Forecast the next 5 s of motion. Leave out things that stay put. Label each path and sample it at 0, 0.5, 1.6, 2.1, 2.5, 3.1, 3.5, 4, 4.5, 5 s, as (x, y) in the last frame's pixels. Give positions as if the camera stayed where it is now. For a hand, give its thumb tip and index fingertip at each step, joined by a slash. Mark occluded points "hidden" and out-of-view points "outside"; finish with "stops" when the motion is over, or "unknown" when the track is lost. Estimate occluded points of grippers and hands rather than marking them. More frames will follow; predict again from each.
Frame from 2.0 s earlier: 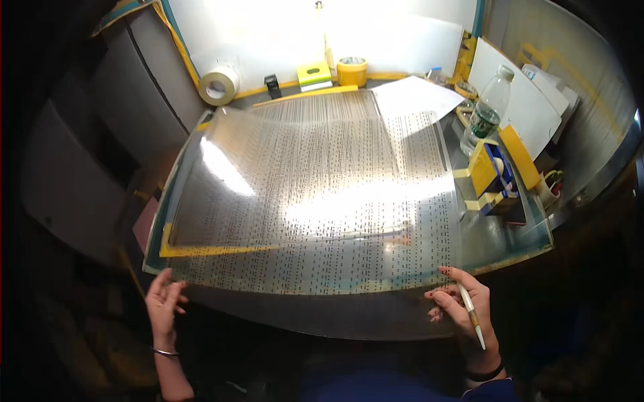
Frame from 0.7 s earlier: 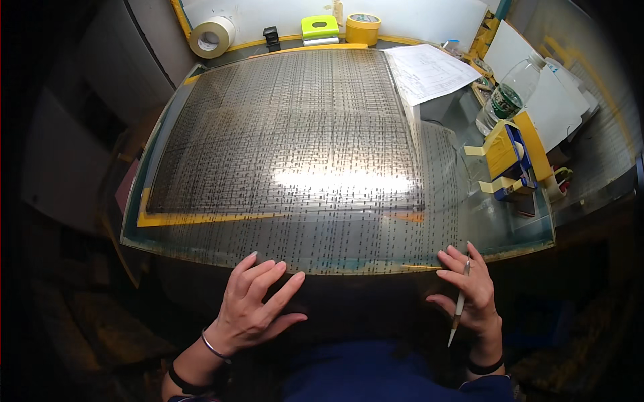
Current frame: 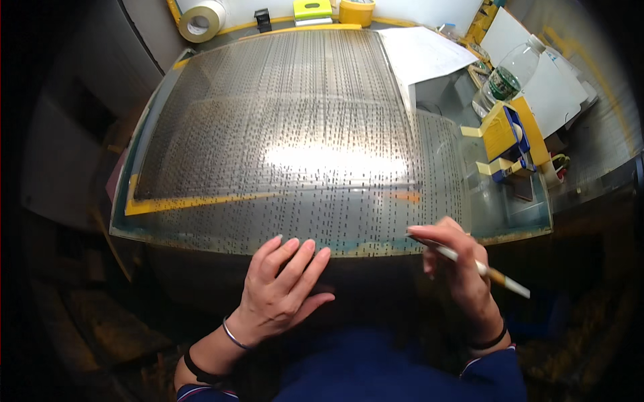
white craft knife: (479, 267) (424, 225) (419, 232) (418, 231) (432, 219) (436, 221) (424, 238) (422, 242) stops
right hand: (459, 240)/(415, 234) (366, 220)/(364, 220) (363, 224)/(368, 229) (363, 224)/(367, 229) (377, 212)/(379, 219) (379, 214)/(381, 221) (365, 248)/(371, 247) (363, 255)/(369, 252) stops

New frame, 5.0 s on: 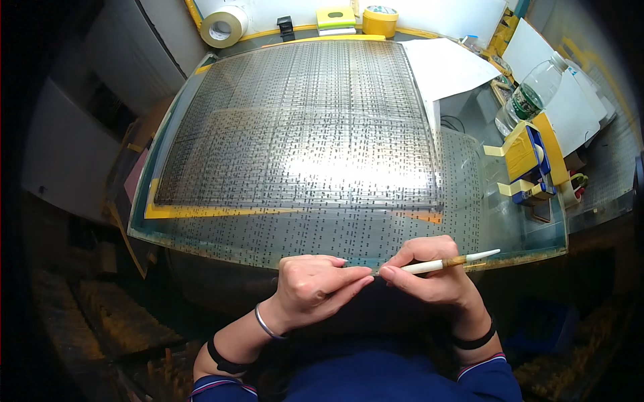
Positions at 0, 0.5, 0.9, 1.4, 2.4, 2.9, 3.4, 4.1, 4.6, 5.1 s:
white craft knife: (439, 264) (439, 265) (446, 263) (478, 268) (475, 322) (478, 326) (505, 314) (511, 300) (511, 298) (510, 286)
clear film sheet with black dashes: (340, 200) (340, 200) (340, 200) (340, 200) (317, 227) (317, 212) (324, 214) (310, 210) (304, 196) (273, 184)
left hand: (365, 277)/(366, 270) (366, 278)/(362, 273) (362, 277)/(359, 275) (332, 234)/(331, 230) (317, 338)/(335, 303) (148, 255)/(147, 248) (153, 272)/(161, 264) (156, 261)/(163, 247) (153, 258)/(161, 245) (155, 254)/(162, 245)
right hand: (382, 273)/(389, 271) (383, 275)/(389, 271) (386, 270)/(394, 270) (464, 230)/(446, 218) (449, 300)/(461, 299) (450, 306)/(463, 309) (482, 285)/(493, 289) (489, 271)/(498, 276) (490, 267)/(499, 272) (491, 251)/(499, 258)

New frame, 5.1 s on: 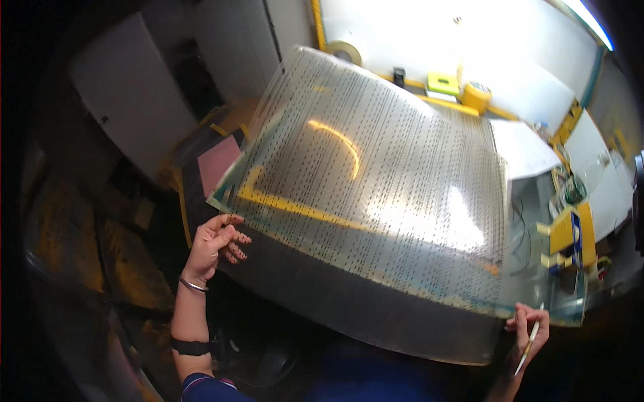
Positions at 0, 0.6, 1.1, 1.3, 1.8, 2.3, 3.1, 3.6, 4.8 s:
white craft knife: (530, 342) (534, 297) (517, 309) (513, 310) (508, 300) (491, 291) (513, 296) (514, 287) (498, 306)
clear film sheet with black dashes: (372, 206) (231, 165) hidden hidden hidden hidden hidden hidden hidden
clear film sheet with black dashes: hidden (399, 169) (399, 169) (399, 169) (399, 169) (398, 158) (399, 165) (410, 167) (404, 111)
left hand: (230, 224)/(239, 220) (177, 227)/(178, 220) (203, 218)/(198, 216) (201, 213)/(198, 213) (232, 166)/(231, 150) (382, 238)/(385, 208) (383, 220)/(392, 212) (394, 243)/(381, 235) (306, 216)/(205, 109)
right hand: (522, 309)/(527, 316) (520, 278)/(524, 279) (508, 279)/(514, 282) (503, 281)/(509, 283) (502, 273)/(505, 271) (484, 275)/(496, 264) (502, 269)/(508, 261) (500, 265)/(520, 242) (498, 275)/(494, 260)

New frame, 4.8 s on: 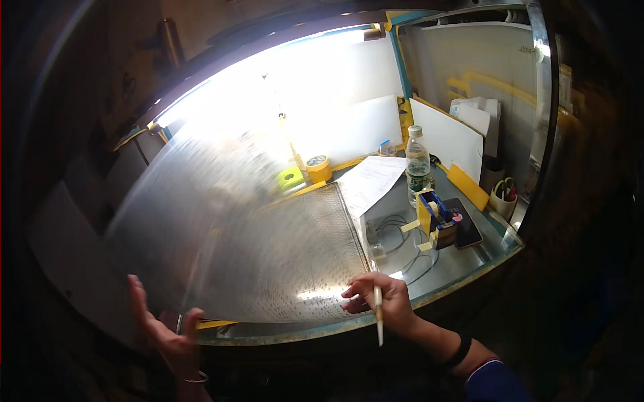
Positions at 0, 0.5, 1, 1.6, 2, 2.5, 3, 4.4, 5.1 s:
white craft knife: (378, 310) (395, 280) (403, 290) (417, 275) (407, 278) (399, 290) (391, 295) stops
clear film sheet with black dashes: (241, 236) (289, 266) (292, 280) stops
left hand: (200, 316)/(146, 288) (306, 348)/(307, 327) (310, 344)/(309, 322) (309, 337)/(303, 315) (315, 312)/(308, 295) (324, 313)/(314, 292) stops
right hand: (356, 292)/(348, 285) (372, 266)/(370, 254) (380, 277)/(380, 265) (402, 257)/(384, 257) (386, 267)/(372, 274) (365, 299)/(363, 292) (358, 304)/(360, 302) stops

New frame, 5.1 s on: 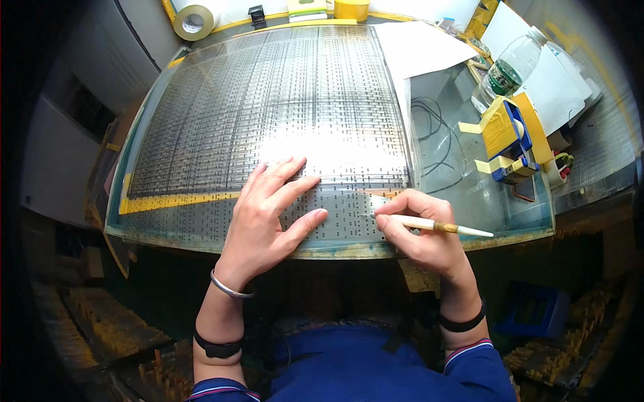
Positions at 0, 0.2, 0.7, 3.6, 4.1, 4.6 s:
white craft knife: (433, 225) (437, 223) (423, 231) (417, 224) (416, 228) (413, 229)
right hand: (381, 222)/(380, 217) (383, 219)/(382, 216) (378, 220)/(376, 207) (371, 214)/(369, 206) (366, 222)/(366, 215) (366, 224)/(366, 216)

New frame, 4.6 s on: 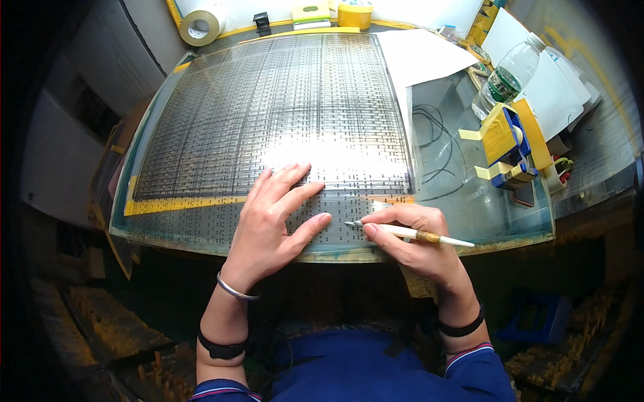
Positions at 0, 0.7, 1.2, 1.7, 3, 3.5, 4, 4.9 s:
white craft knife: (415, 234) (425, 231) (419, 233) (420, 234) (430, 230) (429, 230) (423, 234) (434, 229)
right hand: (368, 228)/(369, 221) (374, 228)/(375, 225) (373, 227)/(373, 226) (372, 229)/(374, 229) (381, 221)/(384, 221) (381, 220)/(383, 218) (375, 230)/(377, 227) (384, 222)/(387, 222)

